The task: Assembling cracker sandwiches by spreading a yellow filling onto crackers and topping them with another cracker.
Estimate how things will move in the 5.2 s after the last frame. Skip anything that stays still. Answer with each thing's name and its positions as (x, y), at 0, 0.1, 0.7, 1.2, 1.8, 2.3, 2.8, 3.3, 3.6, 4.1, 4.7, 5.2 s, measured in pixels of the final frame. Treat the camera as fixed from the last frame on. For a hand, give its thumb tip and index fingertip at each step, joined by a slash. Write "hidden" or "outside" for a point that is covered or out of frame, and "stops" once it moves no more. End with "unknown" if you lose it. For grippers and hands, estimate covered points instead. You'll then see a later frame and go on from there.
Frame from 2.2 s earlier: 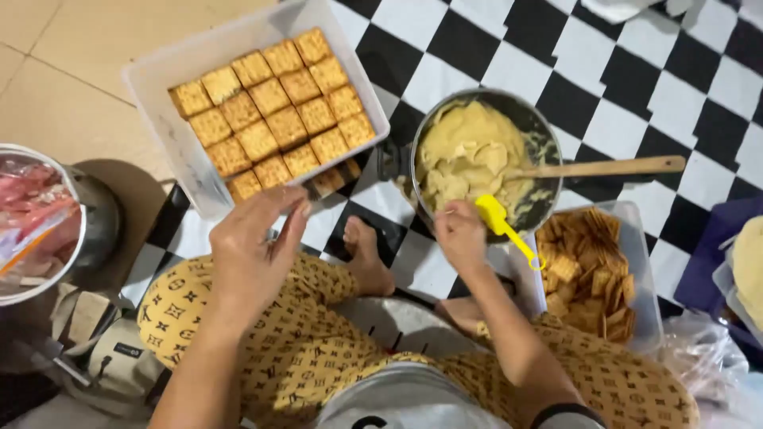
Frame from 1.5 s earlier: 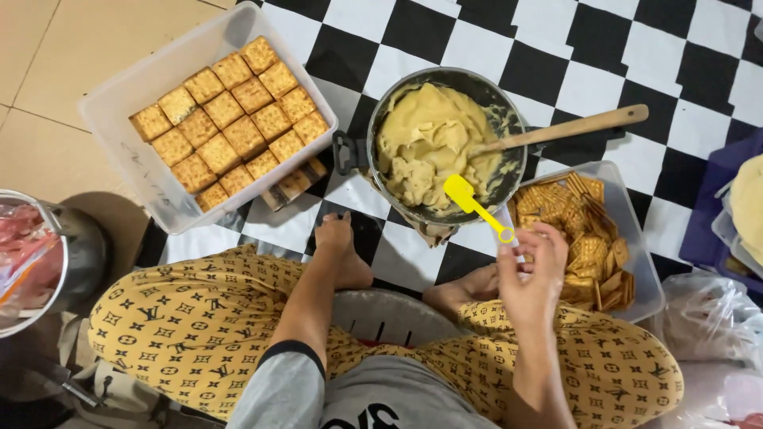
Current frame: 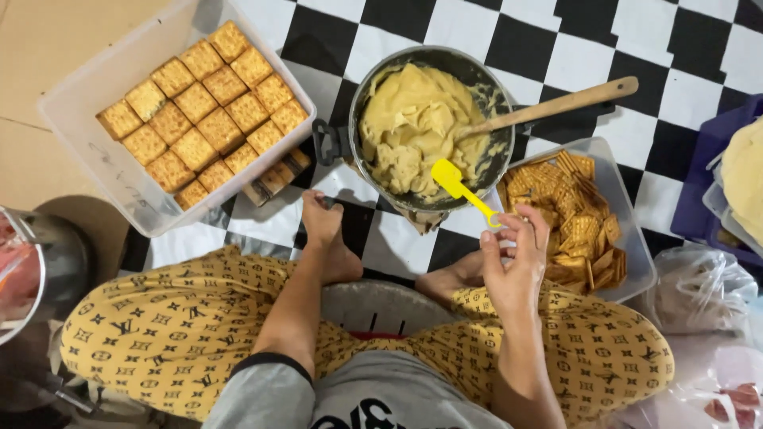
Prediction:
left hand: (337, 205)/(323, 195) (342, 201)/(325, 204) (386, 248)/(351, 231) (399, 245)/(366, 219) (392, 233)/(399, 212) (400, 213)/(401, 215) (406, 233)/(430, 221) (405, 228)/(417, 212) (406, 250)/(420, 231) (410, 246)/(417, 237) (417, 231)/(435, 202) (412, 244)/(414, 234)
right hand: (485, 232)/(495, 218) (483, 233)/(494, 218) (473, 239)/(490, 221) (465, 236)/(480, 218) (467, 237)/(482, 220) (469, 236)/(483, 219) (473, 238)/(489, 220) (479, 237)/(493, 218) (497, 241)/(497, 209) (491, 232)/(496, 200) (461, 235)/(461, 213) (469, 235)/(465, 202)

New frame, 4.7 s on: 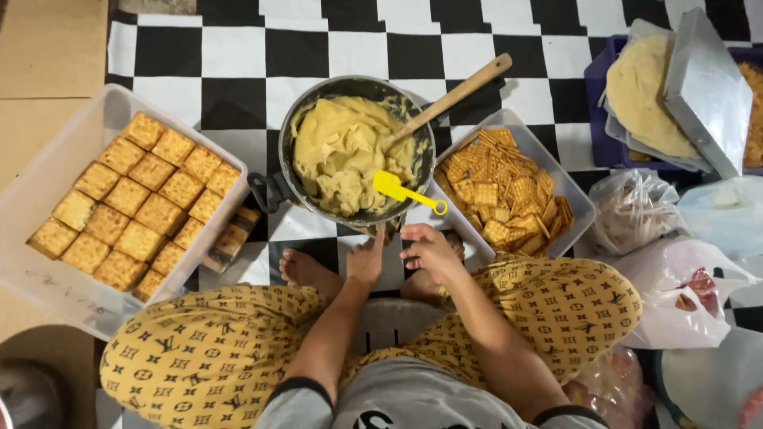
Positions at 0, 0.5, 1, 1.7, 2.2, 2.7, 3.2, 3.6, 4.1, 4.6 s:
yellow plastic spatula: (407, 193) (407, 193) (407, 193) (407, 193) (403, 204) (395, 205) (356, 185) (331, 191) (323, 200) (336, 197)
square golden cracker: hidden hidden hidden (490, 180) (308, 204) (298, 222) (224, 231) (244, 225) (226, 225) (265, 224)
left hand: (374, 258)/(380, 226) (374, 272)/(374, 261) (399, 283)/(403, 267) (414, 223)/(407, 206) (301, 212)/(300, 211) (299, 225)/(291, 227) (227, 234)/(215, 228) (246, 228)/(239, 222) (226, 233)/(217, 222) (263, 235)/(258, 221)
right hand: (409, 250)/(403, 230) (417, 246)/(404, 218) (511, 167)/(519, 157) (492, 185)/(498, 187) (401, 211)/(406, 197) (402, 212)/(396, 192) (355, 187)/(364, 184) (342, 203)/(336, 182) (316, 194)/(316, 203) (332, 185)/(326, 196)

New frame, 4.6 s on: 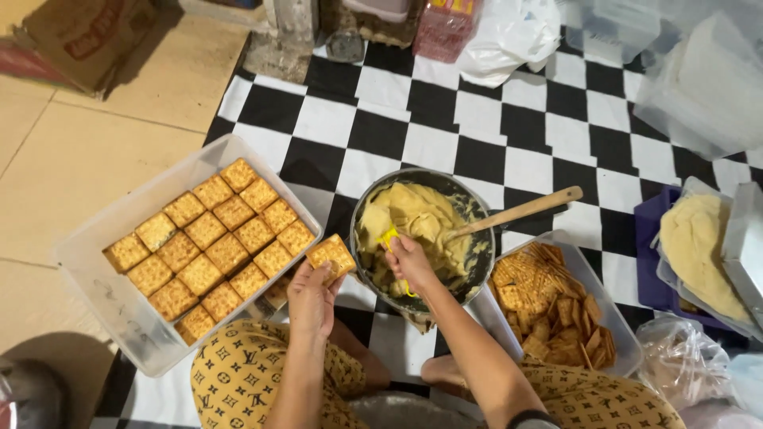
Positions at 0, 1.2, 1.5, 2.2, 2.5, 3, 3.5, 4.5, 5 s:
yellow plastic spatula: (393, 247) (420, 283) (417, 284) (422, 279) (419, 278) (421, 272) (426, 282) (406, 295) (431, 263)
square golden cracker: (330, 257) (382, 262) (381, 262) (382, 265) (379, 266) (387, 267) (385, 280) (366, 253) (335, 242)
left hand: (327, 267)/(323, 253) (356, 248)/(372, 253) (351, 246)/(370, 249) (358, 248)/(373, 254) (344, 247)/(373, 254) (358, 263)/(371, 258) (356, 269)/(375, 264) (339, 257)/(354, 247) (303, 250)/(315, 233)
right hand: (393, 235)/(384, 244) (426, 291)/(418, 278) (423, 291)/(411, 278) (430, 282)/(417, 276) (431, 279)/(418, 268) (432, 274)/(422, 261) (438, 282)/(424, 272) (412, 298)/(408, 287) (445, 273)/(443, 264)

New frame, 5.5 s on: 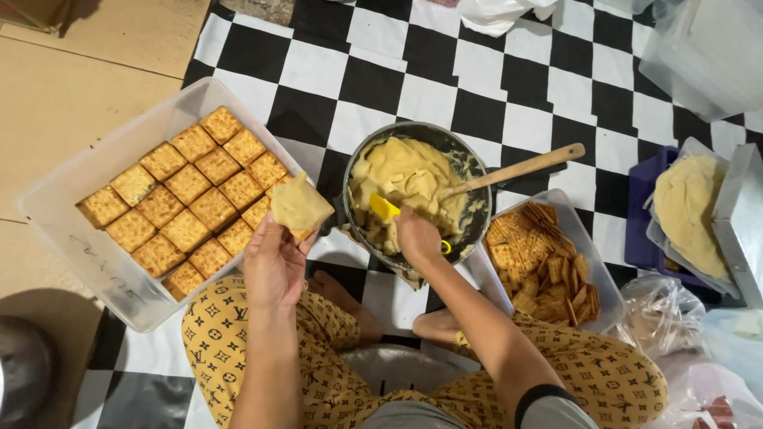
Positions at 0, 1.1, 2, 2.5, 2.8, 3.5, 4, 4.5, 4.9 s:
yellow plastic spatula: (399, 217) (401, 212) (443, 244) (469, 236) stops
square golden cracker: (300, 209) (338, 213) (344, 229) (351, 228) (360, 227) (386, 232) (392, 244) (405, 251) (407, 255)
square golden cracker: hidden hidden hidden hidden hidden (519, 210) (422, 251) (411, 251) (411, 253)
left hand: (269, 218)/(281, 200) (308, 217)/(321, 204) (316, 229)/(327, 214) (321, 229)/(340, 215) (318, 218)/(338, 215) (336, 215)/(364, 220) (343, 224)/(385, 231) (410, 255)/(392, 239) (417, 258)/(401, 240)
right hand: (396, 217)/(407, 213) (406, 211)/(404, 212) (430, 247)/(425, 232) (498, 247)/(498, 246) (489, 249)/(489, 247) (522, 226)/(522, 208) (434, 248)/(437, 227) (419, 253)/(437, 227) (413, 266)/(423, 243)

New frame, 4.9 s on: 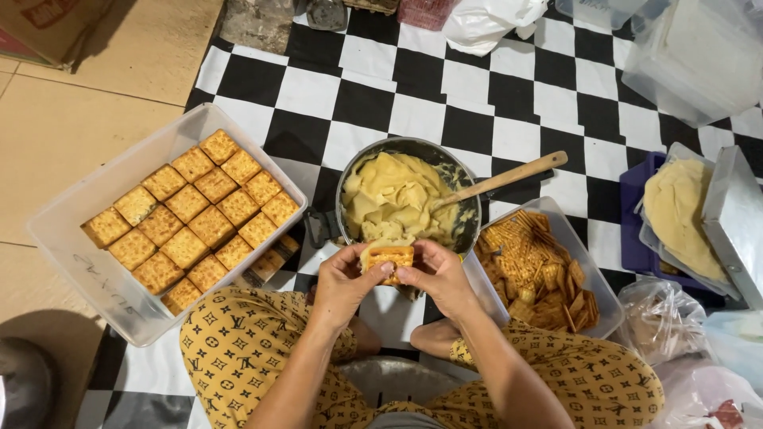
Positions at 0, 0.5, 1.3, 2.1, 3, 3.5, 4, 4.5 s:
yellow plastic spatula: (441, 244) (441, 244) (410, 251) (424, 247) (428, 246) (431, 241) (418, 251) (431, 239)
square golden cracker: (386, 265) (389, 265) (357, 256) (365, 246) (373, 253) (375, 249) (367, 256) (374, 248)
square golden cracker: (390, 263) (391, 264) (362, 256) (371, 248) (379, 255) (382, 252) (373, 259) (381, 252)
left hand: (395, 268)/(380, 250) (392, 266)/(381, 256) (375, 251)/(360, 245) (375, 252)/(363, 232) (381, 262)/(374, 239) stops
right hand: (392, 275)/(402, 253) (399, 274)/(406, 257) (412, 251)/(411, 242) (421, 254)/(427, 256) (421, 250)/(434, 259) (426, 245)/(434, 254) (416, 255)/(427, 265) (426, 242)/(435, 258)

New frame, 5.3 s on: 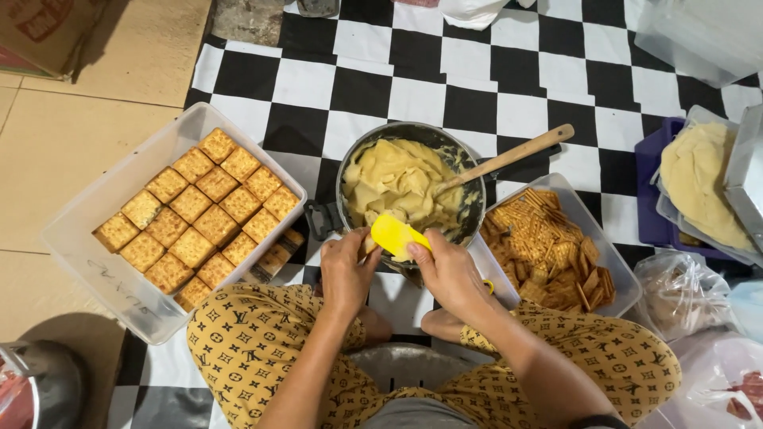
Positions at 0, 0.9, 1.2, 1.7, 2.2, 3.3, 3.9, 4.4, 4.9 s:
yellow plastic spatula: (415, 241) (470, 252) (465, 231) (428, 240) (479, 242) (420, 247) (465, 229) (500, 232) (446, 240)
square golden cracker: (367, 244) (371, 233) (377, 237) (377, 247) (372, 243) (377, 249) (387, 245) (387, 244) (393, 249)
square golden cracker: (372, 247) (371, 242) (381, 243) (382, 252) (368, 246) (381, 253) (391, 251) (392, 250) (397, 254)
left hand: (381, 248)/(370, 232) (390, 243)/(372, 229) (393, 246)/(378, 228) (394, 251)/(381, 235) (386, 246)/(366, 231) (394, 251)/(384, 238) (399, 252)/(389, 237) (399, 249)/(387, 234) (406, 256)/(397, 243)
right hand: (411, 245)/(425, 255) (472, 253)/(478, 262) (461, 231)/(475, 235) (425, 245)/(439, 245) (478, 242)/(483, 255) (418, 250)/(434, 258) (458, 225)/(469, 236) (493, 231)/(509, 240) (441, 240)/(452, 251)

